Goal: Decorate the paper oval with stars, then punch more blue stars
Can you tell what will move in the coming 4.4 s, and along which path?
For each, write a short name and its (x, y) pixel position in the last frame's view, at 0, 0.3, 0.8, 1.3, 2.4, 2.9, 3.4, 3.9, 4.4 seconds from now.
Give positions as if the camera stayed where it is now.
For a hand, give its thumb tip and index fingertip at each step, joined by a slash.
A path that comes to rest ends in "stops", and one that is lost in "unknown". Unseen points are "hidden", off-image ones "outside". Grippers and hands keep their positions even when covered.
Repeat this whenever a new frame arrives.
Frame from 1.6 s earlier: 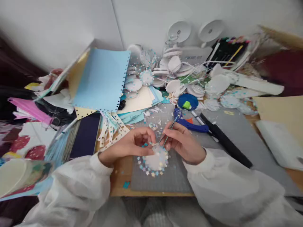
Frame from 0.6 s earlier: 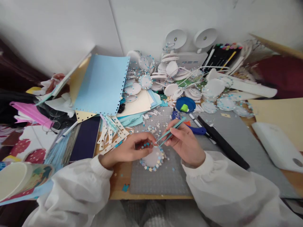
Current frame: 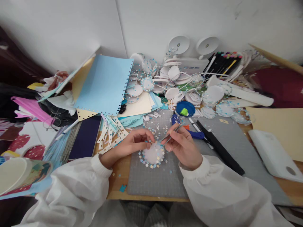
teal tweezers: (171, 133) (171, 132) (168, 135) (167, 135) (165, 136) (164, 136) (165, 134) (165, 135) (169, 133)
right hand: (170, 132)/(170, 134) (172, 129)/(172, 133) (167, 133)/(168, 137) (166, 131)/(168, 135) (164, 132)/(166, 137) (163, 133)/(165, 136) (163, 132)/(165, 136) (163, 133)/(165, 136) (170, 128)/(172, 131)

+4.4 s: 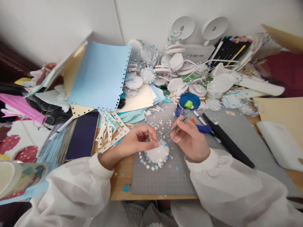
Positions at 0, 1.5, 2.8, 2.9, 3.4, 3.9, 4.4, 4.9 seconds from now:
teal tweezers: (176, 128) (171, 129) (171, 130) (171, 130) (169, 130) (169, 131) (174, 128) (174, 129)
right hand: (177, 122)/(179, 125) (168, 128)/(170, 132) (167, 128)/(169, 131) (167, 128)/(169, 132) (167, 129)/(169, 132) (166, 130)/(170, 133) (176, 122)/(177, 126) (175, 122)/(176, 126)

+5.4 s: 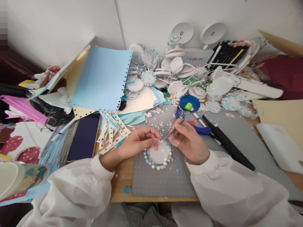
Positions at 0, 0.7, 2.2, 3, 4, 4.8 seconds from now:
white paper oval with star border: (158, 154) (158, 155) (166, 151) stops
teal tweezers: (175, 131) (184, 133) (180, 129) (184, 129) (184, 132) (197, 139)
right hand: (175, 124)/(176, 129) (175, 134)/(176, 135) (178, 125)/(182, 134) (181, 126)/(183, 133) (179, 130)/(180, 136) (180, 136)/(181, 139)

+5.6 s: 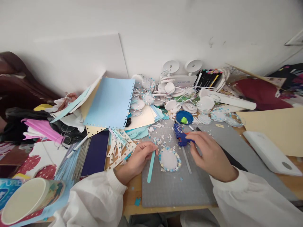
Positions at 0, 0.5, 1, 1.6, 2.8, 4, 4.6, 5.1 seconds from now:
blue hot glue gun: (182, 137) (181, 135) (190, 122) (186, 135) (187, 136) (187, 137) (188, 138) (187, 127)
left hand: (157, 146)/(156, 157) (159, 149)/(158, 159) (160, 151)/(158, 161) (160, 152)/(157, 162) (160, 150)/(155, 160) (161, 151)/(157, 161) (160, 151)/(157, 161) (159, 149)/(159, 159)
right hand: (193, 143)/(185, 139) (194, 141)/(185, 132) (182, 132)/(189, 133) (184, 142)/(189, 147) (186, 143)/(190, 148) (186, 142)/(190, 147) (186, 142)/(189, 143) (186, 132)/(187, 129)

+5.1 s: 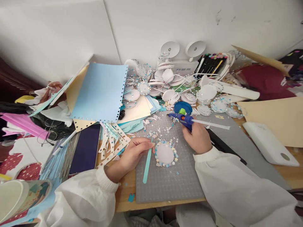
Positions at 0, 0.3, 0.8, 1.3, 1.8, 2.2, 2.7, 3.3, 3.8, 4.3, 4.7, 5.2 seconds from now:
teal tweezers: (148, 164) (150, 164) (151, 165) (183, 125) (181, 130) (179, 132) (178, 132) (177, 132) (177, 131) (175, 133) (175, 132) (179, 129)
left hand: (154, 144)/(153, 155) (153, 143)/(154, 153) (152, 140)/(139, 149) (168, 169)/(163, 134) (171, 178)/(166, 144) (169, 175)/(166, 144) (170, 175)/(166, 145) (169, 176)/(166, 145) (169, 174)/(166, 144) (170, 174)/(166, 144) (170, 174)/(166, 145) (171, 183)/(167, 145)
right hand: (184, 125)/(185, 121) (196, 140)/(201, 134) (151, 157)/(147, 157) (179, 127)/(180, 127) (177, 130)/(178, 132) (175, 133)/(175, 134) (173, 133)/(174, 135) (172, 132)/(173, 134) (174, 130)/(176, 133) (171, 132)/(174, 134) (171, 131)/(173, 133) (179, 132)/(178, 131)

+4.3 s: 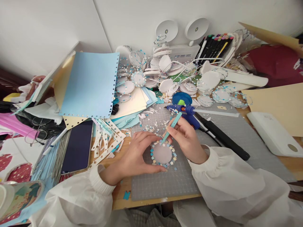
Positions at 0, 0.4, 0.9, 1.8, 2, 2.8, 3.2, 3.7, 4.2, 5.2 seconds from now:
white paper oval with star border: (163, 154) (163, 154) (164, 155) (163, 155) (163, 155) (163, 155) (163, 155) (163, 155) (163, 155) (145, 133)
teal tweezers: (172, 127) (171, 127) (176, 124) (172, 131) (171, 133) (183, 151) (284, 156) (271, 153) hidden hidden
blue hot glue gun: (186, 112) (186, 112) (186, 112) (186, 112) (186, 112) (186, 112) (186, 112) (186, 112) (185, 112) (240, 124)
left hand: (166, 172)/(162, 140) (166, 172)/(162, 141) (167, 182)/(163, 141) (151, 143)/(149, 144) (149, 145)/(148, 146) (149, 153)/(148, 152) (103, 148)/(109, 150) (124, 147)/(121, 160) (130, 173)/(128, 167) (151, 140)/(144, 119)
right hand: (166, 127)/(170, 129) (167, 125)/(170, 128) (175, 127)/(174, 126) (170, 136)/(169, 134) (169, 137)/(167, 134) (178, 154)/(177, 154) (266, 158)/(275, 154) (269, 150)/(255, 149) (185, 119)/(186, 115) (240, 135)/(249, 123)

